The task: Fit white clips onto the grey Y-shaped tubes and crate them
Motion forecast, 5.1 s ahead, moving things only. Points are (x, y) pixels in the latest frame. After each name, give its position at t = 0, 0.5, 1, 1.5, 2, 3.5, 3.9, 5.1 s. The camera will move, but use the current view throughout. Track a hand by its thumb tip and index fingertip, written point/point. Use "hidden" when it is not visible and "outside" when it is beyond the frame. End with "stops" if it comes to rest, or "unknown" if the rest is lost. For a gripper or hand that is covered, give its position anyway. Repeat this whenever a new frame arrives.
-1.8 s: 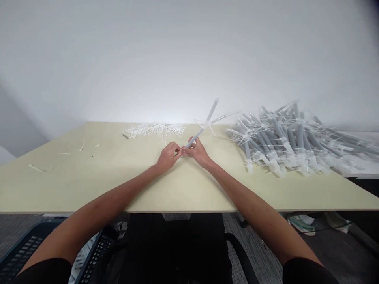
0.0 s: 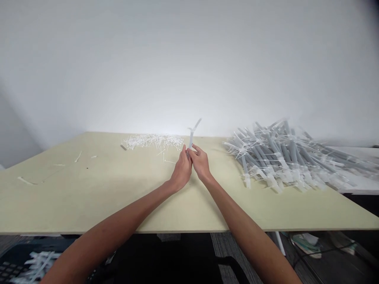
grey Y-shaped tube: (191, 139) (191, 140) (192, 141) (192, 141) (190, 140) (203, 153) (196, 154) (204, 158)
left hand: (192, 156)/(188, 146) (190, 156)/(191, 149) (191, 156)/(193, 150) (191, 156)/(191, 149) (189, 154)/(190, 149) (224, 171)/(213, 154) (192, 175)/(198, 170) (225, 190)/(205, 163)
right hand: (189, 149)/(189, 144) (190, 151)/(188, 147) (192, 152)/(188, 149) (192, 152)/(188, 149) (188, 151)/(188, 144) (193, 145)/(192, 139) (202, 141)/(197, 136) (201, 144)/(196, 138)

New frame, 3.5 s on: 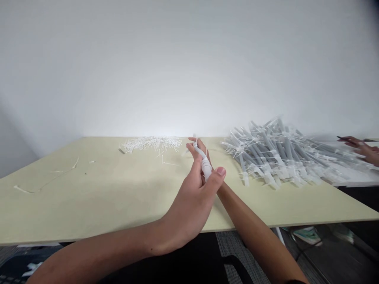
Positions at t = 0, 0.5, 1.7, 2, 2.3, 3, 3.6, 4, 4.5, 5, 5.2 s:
grey Y-shaped tube: (201, 154) (194, 155) (202, 159) (203, 158) (204, 157) (203, 156) (203, 156) (206, 156) (205, 156) (202, 158) (191, 147)
left hand: (221, 171)/(210, 154) (190, 176)/(197, 171) (222, 189)/(203, 164) (227, 187)/(204, 161) (225, 187)/(204, 161) (228, 186)/(205, 158) (226, 184)/(206, 159) (230, 186)/(211, 159) (232, 189)/(209, 159) (214, 182)/(207, 161) (188, 168)/(189, 154)
right hand: (190, 146)/(190, 140) (200, 142)/(194, 138) (198, 145)/(194, 139) (200, 145)/(195, 140) (199, 145)/(196, 138) (199, 146)/(198, 138) (200, 145)/(196, 138) (199, 145)/(199, 139) (200, 145)/(198, 139) (200, 144)/(197, 138) (200, 144)/(202, 136)

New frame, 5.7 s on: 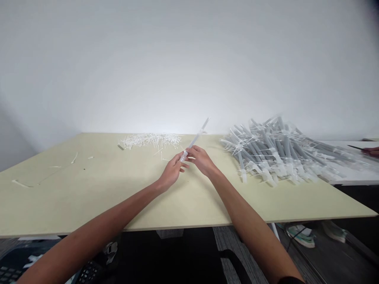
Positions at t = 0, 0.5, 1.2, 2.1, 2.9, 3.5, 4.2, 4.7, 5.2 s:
white zip-tie clip: (166, 159) (170, 160) (176, 163) stops
left hand: (183, 159)/(187, 152) (164, 159)/(169, 157) (172, 159)/(175, 161) (176, 161)/(180, 164) (187, 172)/(182, 163) (179, 164)/(180, 165) (178, 165)/(180, 165) (176, 164)/(180, 164) (177, 165)/(176, 165)
right hand: (189, 148)/(188, 152) (190, 150)/(192, 151) (185, 155)/(186, 156) (184, 158)/(188, 159) (182, 158)/(186, 159) (182, 158)/(185, 159) (178, 166)/(183, 158) stops

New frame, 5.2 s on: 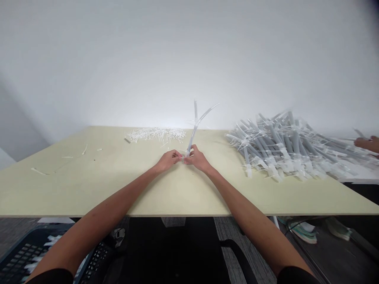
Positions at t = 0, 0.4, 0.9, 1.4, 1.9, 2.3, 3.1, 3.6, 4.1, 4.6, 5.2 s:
grey Y-shaped tube: (195, 130) (197, 131) (198, 130) (196, 130) (194, 129) (194, 129) (193, 130) (199, 130) (202, 132) (204, 134) (206, 135)
left hand: (182, 158)/(181, 158) (182, 158)/(181, 160) (182, 158)/(182, 160) (182, 158)/(182, 160) (182, 158)/(182, 160) (182, 158)/(181, 160) (179, 159)/(177, 159) (179, 152)/(178, 154) (186, 155)/(184, 158) (183, 151)/(181, 154) (181, 149)/(179, 152)
right hand: (183, 159)/(189, 151) (184, 158)/(189, 152) (186, 154)/(189, 152) (185, 155)/(188, 151) (184, 153)/(187, 151) (183, 159)/(187, 152) (185, 159)/(188, 153) (188, 151)/(190, 149) (187, 151)/(188, 149) stops

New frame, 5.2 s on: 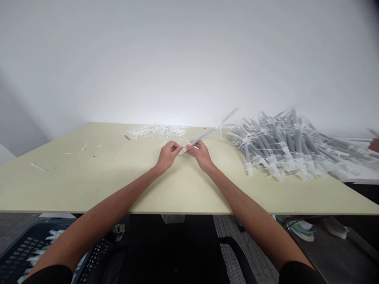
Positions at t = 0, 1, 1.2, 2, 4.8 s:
left hand: (182, 146)/(180, 149) (182, 147)/(181, 154) (182, 147)/(181, 151) (183, 146)/(184, 145) (221, 156)/(209, 143)

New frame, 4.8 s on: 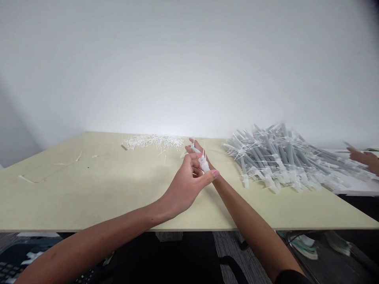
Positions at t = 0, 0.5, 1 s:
grey Y-shaped tube: (197, 151) (191, 146) (199, 143)
left hand: (215, 171)/(205, 157) (172, 153)/(176, 150) (182, 157)/(183, 156)

